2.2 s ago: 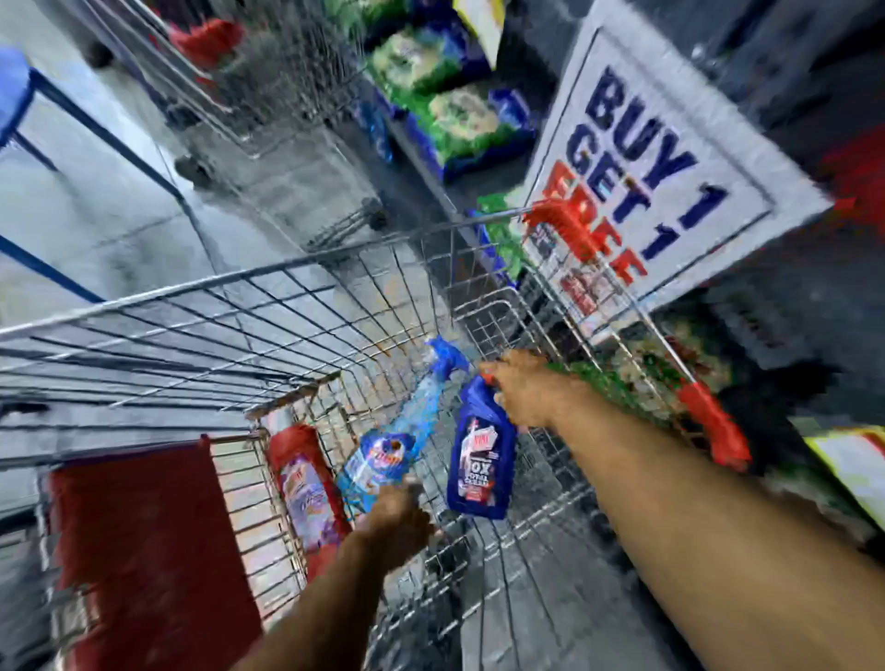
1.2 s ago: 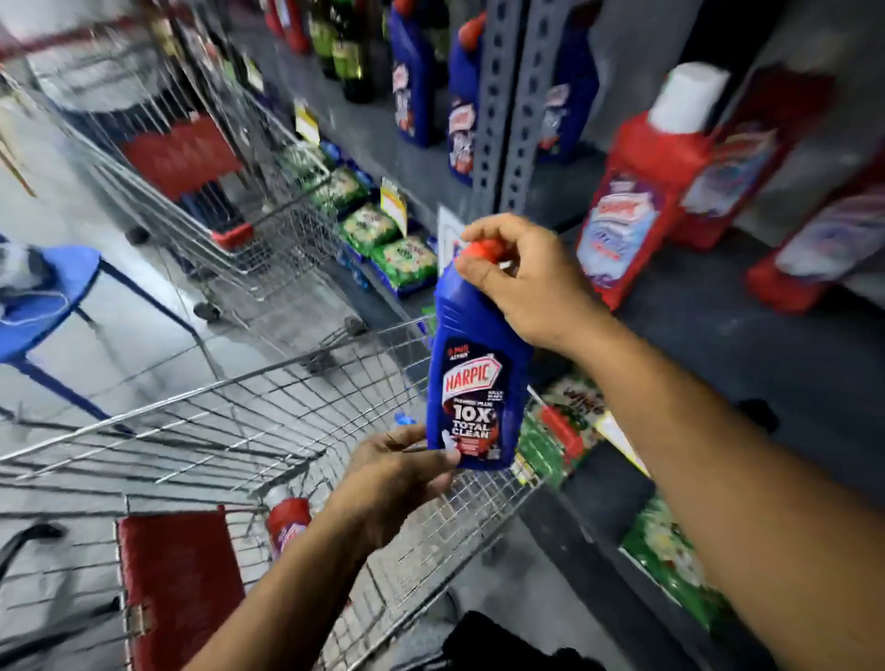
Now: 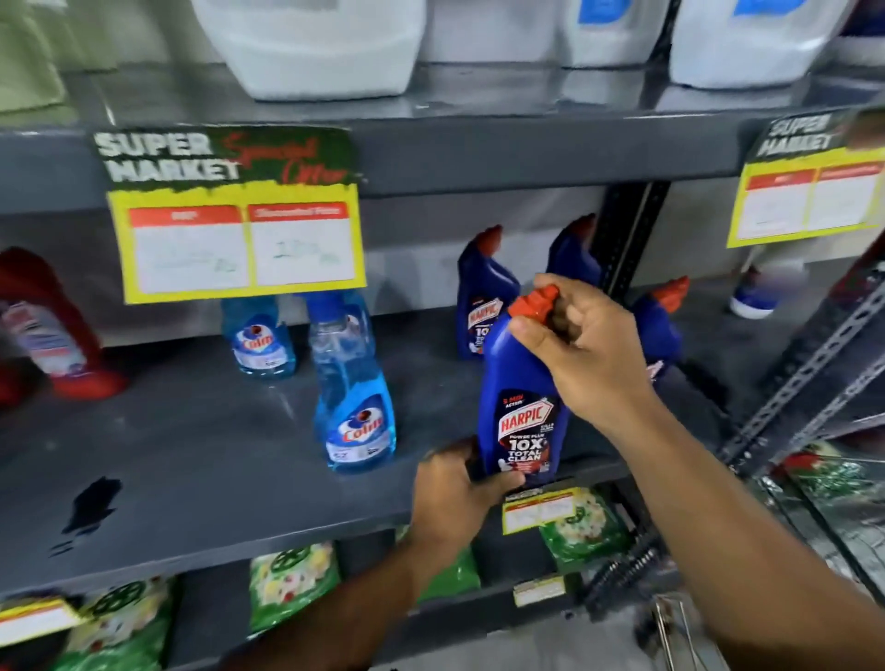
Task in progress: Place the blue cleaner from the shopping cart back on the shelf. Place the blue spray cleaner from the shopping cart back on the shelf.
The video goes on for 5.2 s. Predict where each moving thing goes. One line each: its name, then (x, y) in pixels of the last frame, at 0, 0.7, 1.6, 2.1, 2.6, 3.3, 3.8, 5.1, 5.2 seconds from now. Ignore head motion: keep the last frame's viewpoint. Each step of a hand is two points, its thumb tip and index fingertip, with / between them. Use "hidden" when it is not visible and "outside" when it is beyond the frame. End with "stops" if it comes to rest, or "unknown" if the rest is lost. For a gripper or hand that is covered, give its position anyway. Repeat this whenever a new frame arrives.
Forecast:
dark blue Harpic bottle: (523, 394) (522, 373) hidden hidden hidden hidden hidden hidden hidden
blue Colin spray bottle: outside outside outside outside outside outside outside (131, 509) (131, 509)
left hand: (524, 475)/(500, 449) (525, 432)/(494, 425) outside outside outside outside outside outside outside
right hand: (514, 323)/(523, 280) (520, 329)/(528, 285) outside outside outside outside outside outside outside

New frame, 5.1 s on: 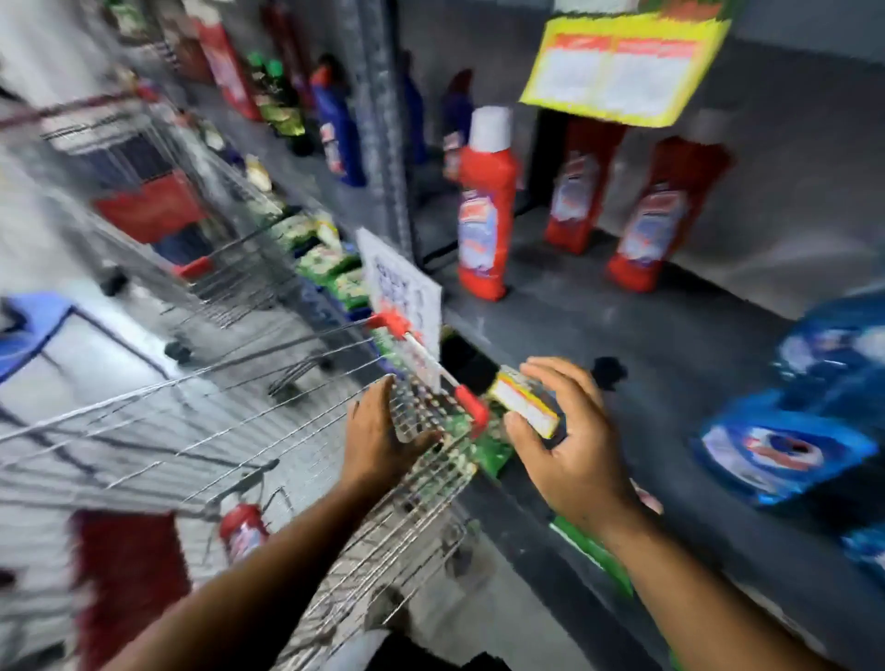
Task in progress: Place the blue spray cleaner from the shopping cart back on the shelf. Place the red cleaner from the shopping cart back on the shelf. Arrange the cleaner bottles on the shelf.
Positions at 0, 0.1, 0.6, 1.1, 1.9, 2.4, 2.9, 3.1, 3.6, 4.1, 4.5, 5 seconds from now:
red Harpic bottle: (245, 534) (245, 534) (245, 534) (239, 545) (238, 539) (249, 468) (383, 340) (472, 317) (581, 256) (594, 275) (593, 277) (582, 277)
left hand: (430, 435)/(376, 387) (351, 452)/(293, 406) (246, 542)/(213, 551) (262, 594)/(260, 585) (246, 597)/(250, 582) (260, 553)/(257, 538) (360, 438)/(360, 426) (458, 415)/(459, 405) (585, 349)/(536, 328) (529, 338)/(548, 322) (524, 335)/(553, 310) (686, 461)/(710, 396)
right hand: (499, 410)/(506, 370) (415, 408)/(420, 371) (261, 468)/(269, 449) (222, 516)/(237, 506) (228, 517)/(238, 510) (254, 433)/(257, 409) (392, 291)/(404, 256) (484, 265)/(510, 218) (582, 222)/(625, 173) (562, 357)/(596, 332) (566, 349)/(590, 333) (731, 505)/(799, 477)

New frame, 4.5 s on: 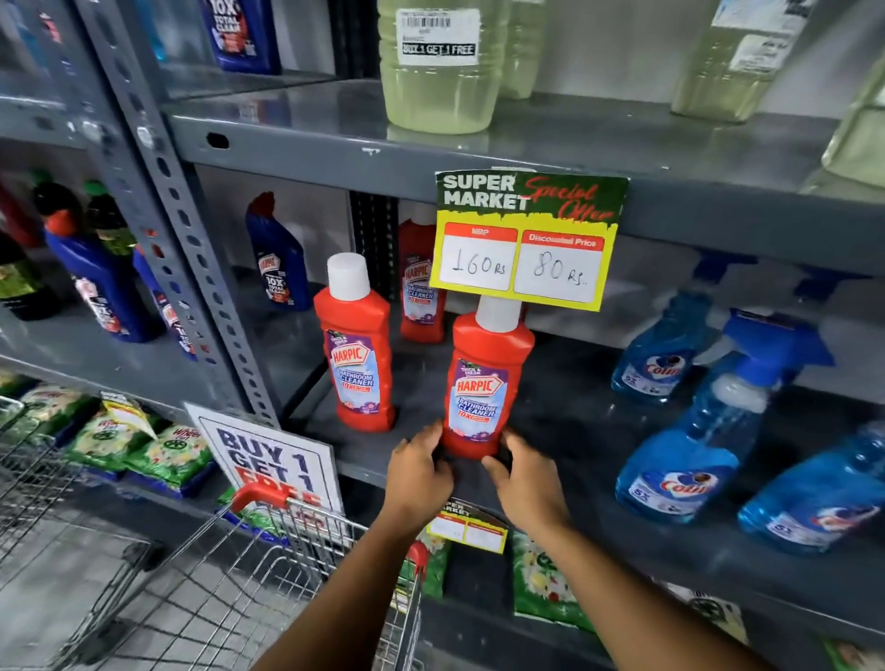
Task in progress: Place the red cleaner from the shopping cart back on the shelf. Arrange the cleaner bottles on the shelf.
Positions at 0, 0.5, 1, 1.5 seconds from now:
left hand: (440, 463)/(453, 421) (631, 523)/(615, 452) (636, 535)/(615, 462) outside
right hand: (484, 457)/(495, 430) (674, 542)/(695, 488) (708, 559)/(731, 497) outside

